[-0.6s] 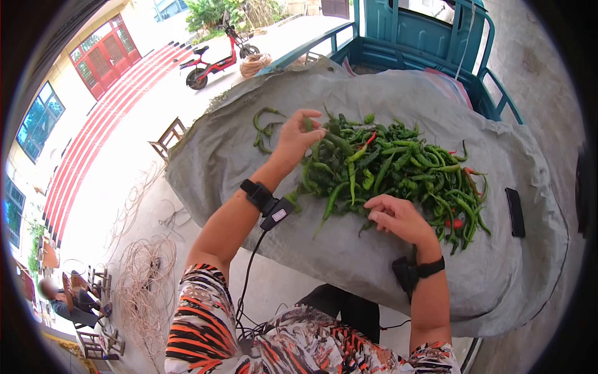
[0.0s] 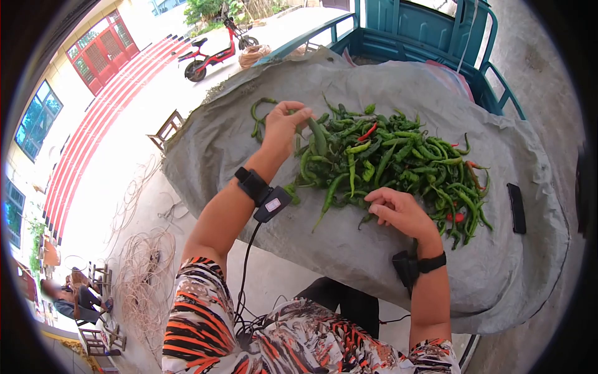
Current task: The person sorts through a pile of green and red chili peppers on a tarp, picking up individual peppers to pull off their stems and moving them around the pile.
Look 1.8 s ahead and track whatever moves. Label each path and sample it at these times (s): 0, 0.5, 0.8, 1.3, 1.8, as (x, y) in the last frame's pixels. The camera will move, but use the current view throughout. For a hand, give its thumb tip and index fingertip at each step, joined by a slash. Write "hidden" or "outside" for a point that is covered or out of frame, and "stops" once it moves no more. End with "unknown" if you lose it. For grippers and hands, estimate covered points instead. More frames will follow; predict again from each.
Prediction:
thick dark green chili pepper: (319, 137) (276, 116) (288, 120) stops
curved green chili pepper: hidden hidden hidden (382, 198) (379, 160)
left hand: (308, 109)/(301, 105) (263, 106)/(255, 103) (360, 177)/(372, 174) (371, 201)/(382, 190) (351, 180)/(349, 169)
right hand: (374, 209)/(369, 202) (374, 209)/(369, 202) (389, 186)/(379, 182) (391, 187)/(386, 184) (402, 175)/(398, 168)

